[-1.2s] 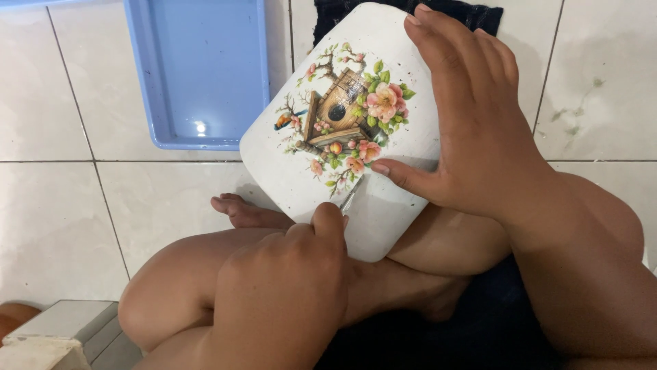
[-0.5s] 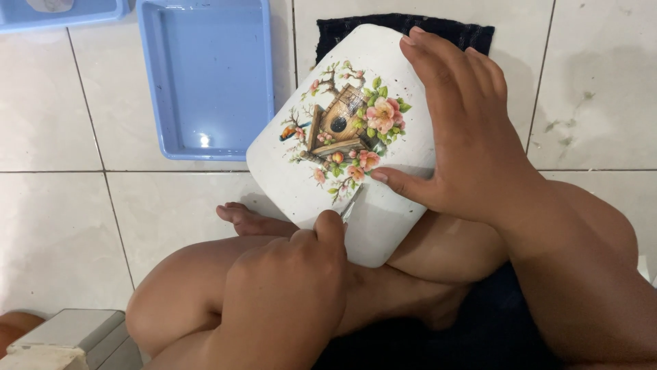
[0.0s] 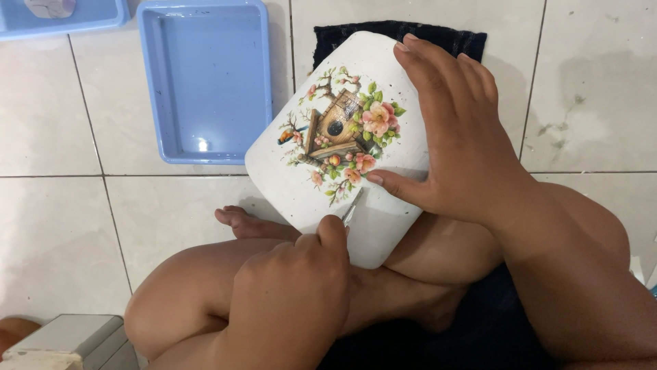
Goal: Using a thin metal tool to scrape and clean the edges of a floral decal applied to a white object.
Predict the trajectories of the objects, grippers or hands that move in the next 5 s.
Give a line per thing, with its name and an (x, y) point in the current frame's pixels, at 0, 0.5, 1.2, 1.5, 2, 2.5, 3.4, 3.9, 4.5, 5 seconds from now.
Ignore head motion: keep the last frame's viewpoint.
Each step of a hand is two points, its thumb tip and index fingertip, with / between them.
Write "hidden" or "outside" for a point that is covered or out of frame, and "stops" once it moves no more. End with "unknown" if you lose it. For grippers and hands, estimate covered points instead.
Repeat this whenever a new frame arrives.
thin metal tool: (350, 212) (344, 213) (348, 215) (352, 209) (359, 199) (359, 197) (351, 197) (340, 188) (337, 191) (333, 183)
left hand: (313, 258)/(319, 259) (310, 261)/(313, 263) (301, 262)/(311, 252) (289, 238)/(319, 193) (333, 240)/(337, 238) (333, 241)/(339, 239) (321, 247)/(327, 242) (292, 221)/(309, 209) (284, 222)/(305, 206) (268, 196)/(298, 208)
right hand: (369, 175)/(399, 56) (369, 174)/(398, 58) (371, 171)/(398, 57) (376, 170)/(397, 57) (378, 169)/(397, 57) (377, 171)/(398, 56) (377, 169)/(399, 53) (376, 168)/(400, 53) (377, 169)/(411, 48) (376, 168)/(410, 46)

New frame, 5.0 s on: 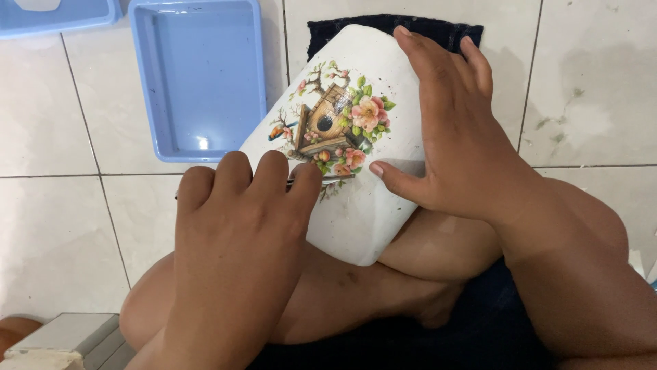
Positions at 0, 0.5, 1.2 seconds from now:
thin metal tool: (324, 181) (325, 183) (339, 190)
left hand: (259, 194)/(290, 206) (259, 203)/(290, 203) (284, 201)/(304, 207)

